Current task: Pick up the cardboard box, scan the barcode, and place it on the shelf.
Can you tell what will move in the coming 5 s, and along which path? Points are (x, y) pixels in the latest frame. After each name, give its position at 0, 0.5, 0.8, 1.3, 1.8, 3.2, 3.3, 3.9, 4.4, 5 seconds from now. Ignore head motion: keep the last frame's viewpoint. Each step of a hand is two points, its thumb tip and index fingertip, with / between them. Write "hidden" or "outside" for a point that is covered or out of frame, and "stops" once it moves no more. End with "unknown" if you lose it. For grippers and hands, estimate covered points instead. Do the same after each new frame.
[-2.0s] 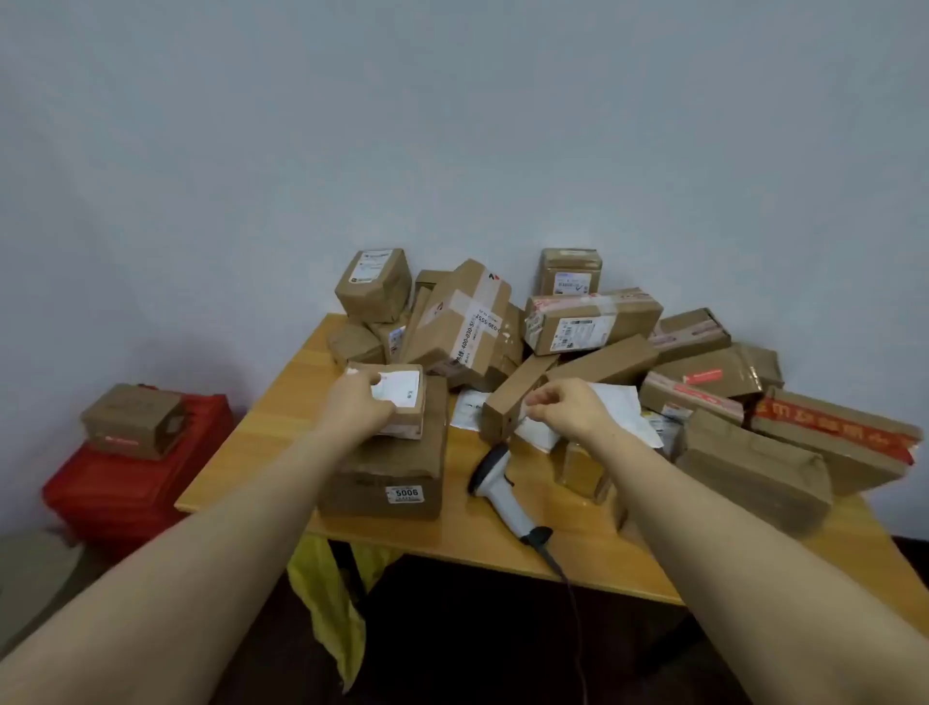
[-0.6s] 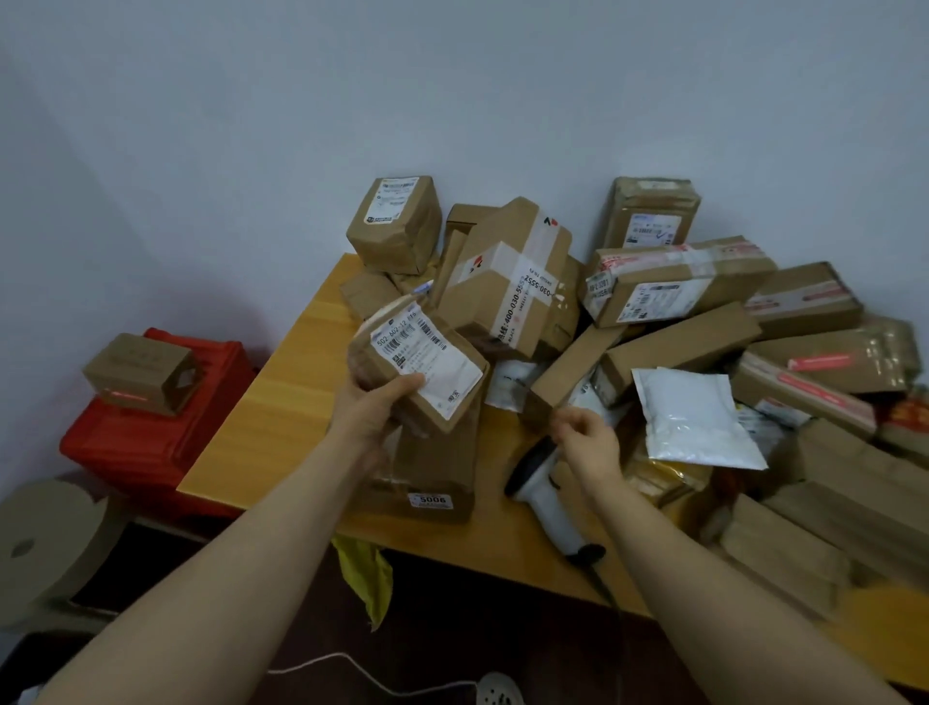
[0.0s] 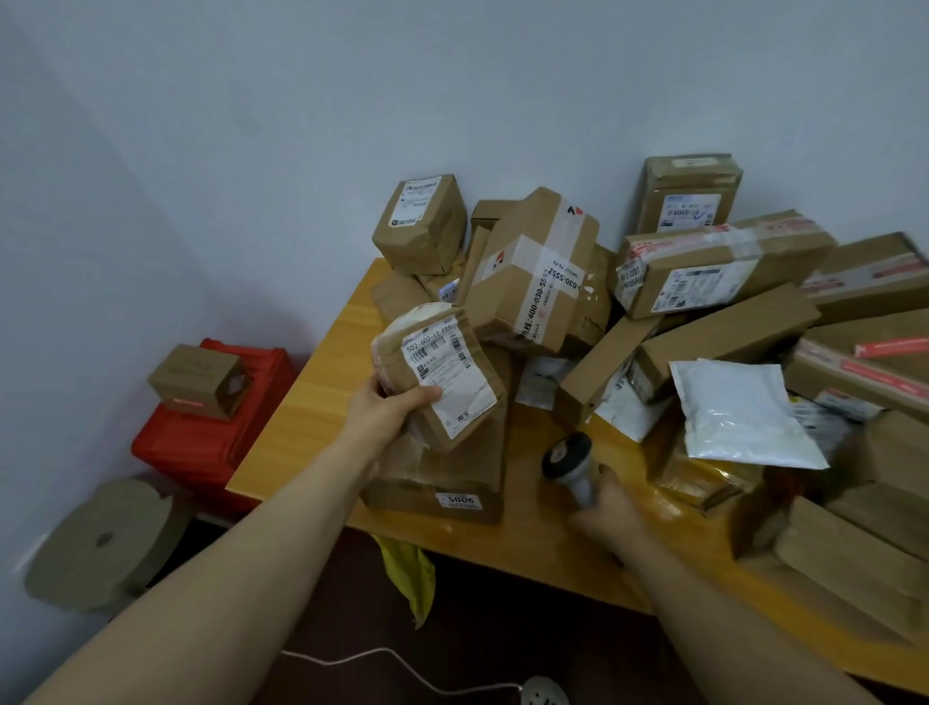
small cardboard box with white label: (438, 375) (441, 363) (430, 353) (407, 346) (425, 366) hidden hidden hidden hidden hidden
gray and black barcode scanner: (578, 475) (593, 431) (593, 417) (586, 408) (617, 473) hidden hidden hidden hidden hidden
left hand: (439, 392)/(416, 368) (445, 382)/(417, 352) (434, 370)/(403, 344) (410, 365)/(380, 338) (411, 357)/(406, 360) unknown
right hand: (572, 517)/(591, 469) (547, 453)/(552, 442) (538, 441)/(554, 432) (534, 434)/(541, 426) (586, 480)/(603, 464) unknown

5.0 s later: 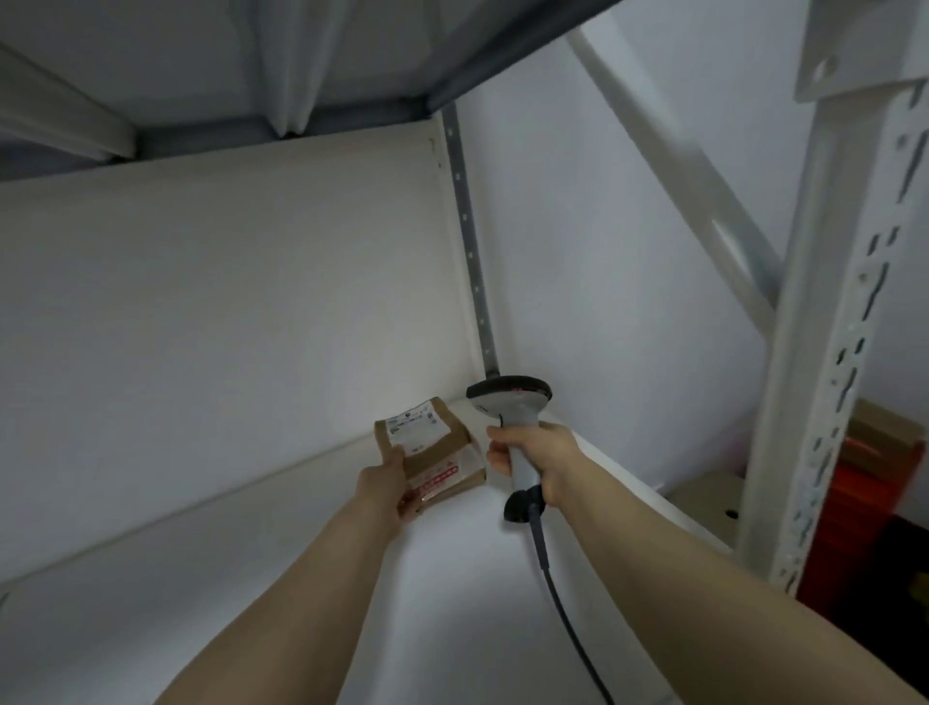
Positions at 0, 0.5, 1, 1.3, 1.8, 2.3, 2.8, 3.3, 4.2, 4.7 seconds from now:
small cardboard box with white label: (430, 452) (446, 430) (458, 404) (458, 408) (458, 408) hidden hidden hidden hidden hidden
gray and black barcode scanner: (518, 436) (530, 436) (537, 436) (548, 468) outside hidden hidden hidden outside outside
left hand: (399, 446)/(414, 472) (431, 433)/(420, 436) (443, 434)/(442, 426) (452, 456)/(440, 457) outside unknown
right hand: (484, 434)/(495, 437) (497, 427)/(510, 432) (505, 428)/(518, 433) (509, 465)/(523, 467) outside unknown

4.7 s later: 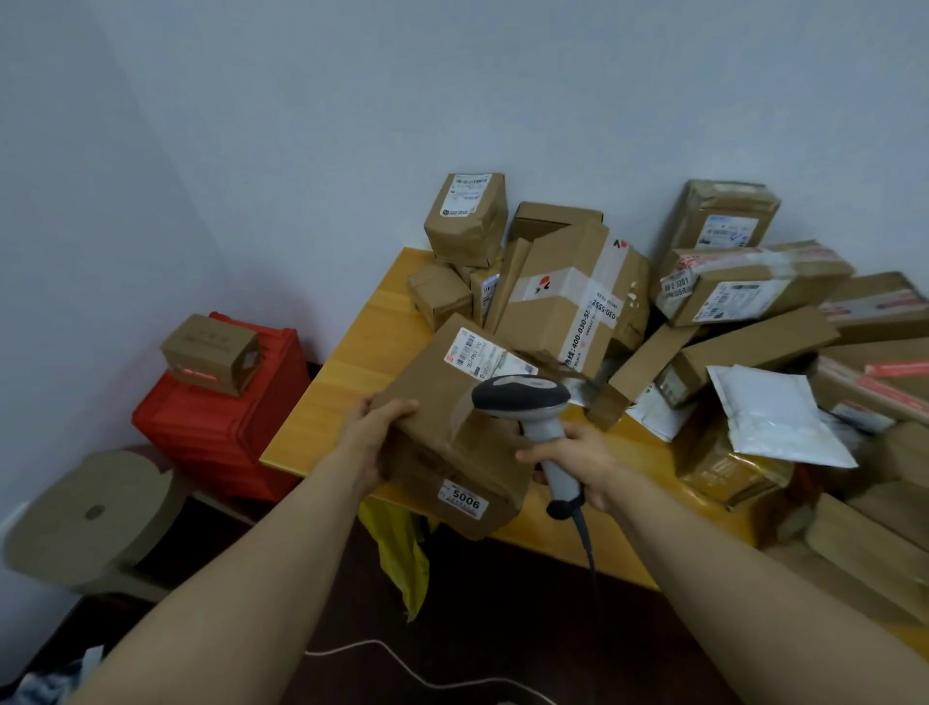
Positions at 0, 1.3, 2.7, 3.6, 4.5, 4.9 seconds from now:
gray and black barcode scanner: (540, 432) (610, 412) (606, 371) (575, 358) (572, 343) (489, 402)
large cardboard box with 5006 sticker: (457, 424) (394, 406) (336, 387) (299, 378) (290, 381) (252, 526)
left hand: (423, 400)/(396, 395) (349, 373)/(266, 337) (283, 356)/(170, 310) (238, 345)/(121, 307) (209, 347)/(76, 332) (49, 579)/(56, 542)
right hand: (512, 459)/(529, 438) (579, 437)/(587, 420) (558, 398)/(575, 388) (529, 385)/(543, 378) (517, 377)/(530, 364) (442, 442)/(446, 424)

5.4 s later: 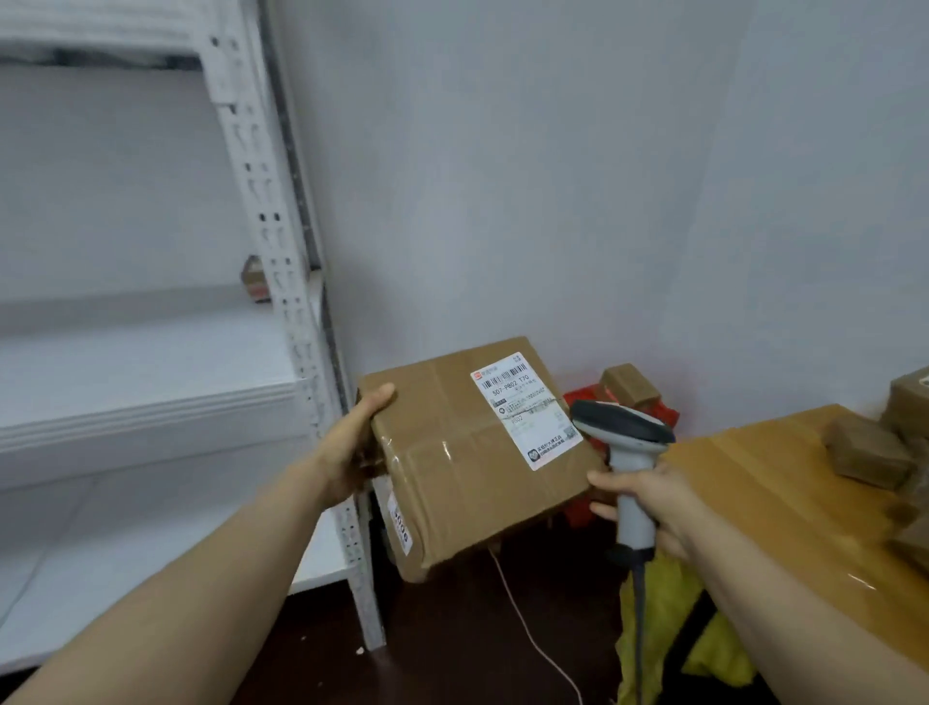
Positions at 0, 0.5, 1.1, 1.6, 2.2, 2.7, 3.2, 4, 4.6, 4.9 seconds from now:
gray and black barcode scanner: (629, 468) (244, 441) (174, 325) (211, 287) (213, 283) (208, 282) (216, 291) (278, 442) outside outside
large cardboard box with 5006 sticker: (479, 451) outside outside (43, 281) (109, 275) (96, 265) (110, 261) (40, 270) hidden hidden
left hand: (401, 392)/(404, 416) outside outside (18, 267)/(26, 288) (80, 250)/(75, 255) (126, 298)/(128, 263) (140, 286)/(145, 256) (222, 371)/(252, 358) (503, 545)/(539, 542) (697, 543)/(730, 542)
right hand: (583, 481)/(594, 458) (187, 450)/(220, 439) (132, 324)/(151, 325) (186, 284)/(189, 288) (192, 276)/(197, 280) (186, 274)/(193, 280) (194, 283)/(205, 289) (257, 426)/(262, 436) outside outside

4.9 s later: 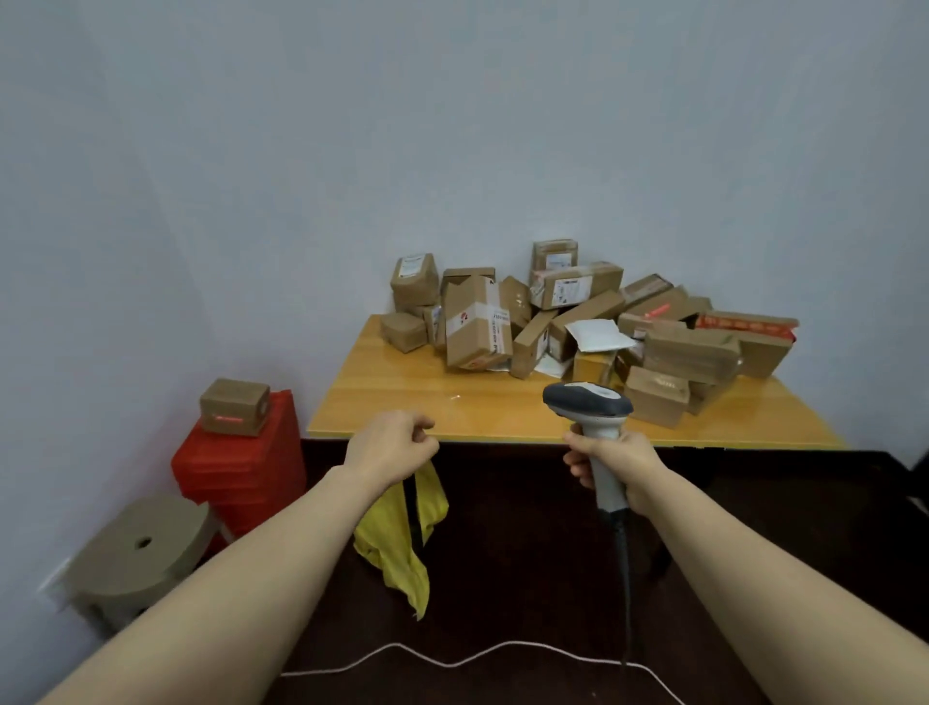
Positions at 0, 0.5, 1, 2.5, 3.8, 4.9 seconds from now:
gray and black barcode scanner: (598, 435) (599, 344) (575, 314) (515, 299) (490, 265) (458, 303)
cardboard box with crossed white printed tape: (478, 323) (478, 323) (480, 320) (447, 345) (364, 320) (341, 346)
left hand: (427, 436)/(434, 420) (479, 342)/(477, 334) (491, 319)/(480, 303) (463, 313)/(429, 310) (411, 305)/(352, 300) (366, 320)/(330, 336)
right hand: (562, 437)/(568, 438) (573, 343)/(578, 344) (555, 321)/(562, 319) (498, 301)/(501, 303) (471, 276)/(479, 274) (439, 319)/(442, 311)

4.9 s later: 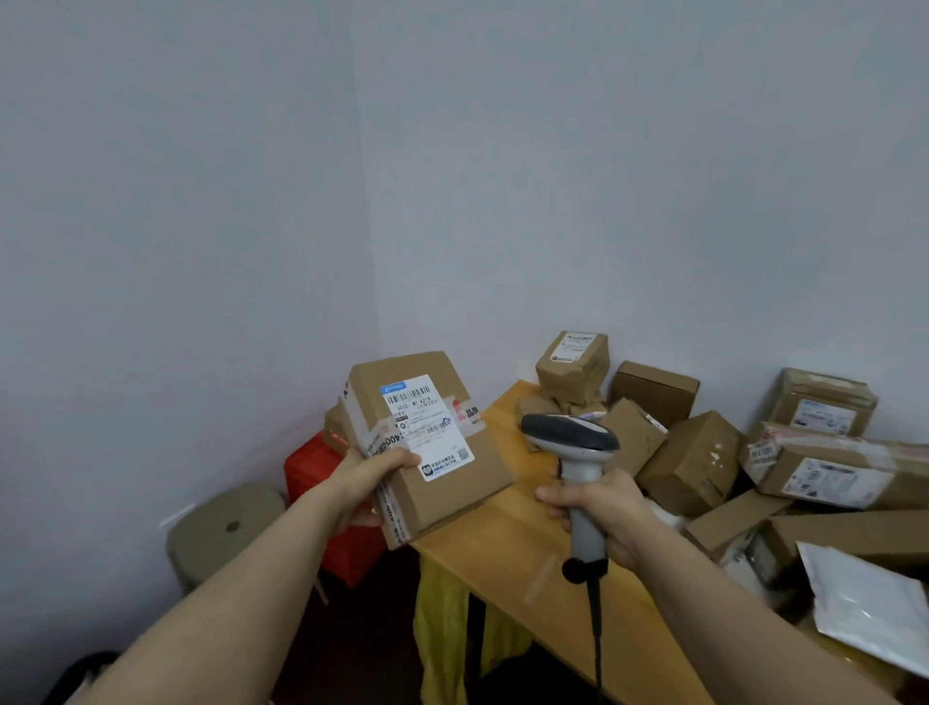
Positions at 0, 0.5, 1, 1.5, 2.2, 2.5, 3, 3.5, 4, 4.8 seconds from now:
gray and black barcode scanner: (579, 480) (421, 614) outside hidden hidden hidden hidden hidden hidden hidden
cardboard box with crossed white printed tape: (425, 443) outside hidden hidden hidden hidden hidden hidden hidden hidden
left hand: (420, 460)/(391, 445) outside/(121, 664) unknown
right hand: (535, 496)/(549, 480) (358, 650)/(370, 613) outside unknown

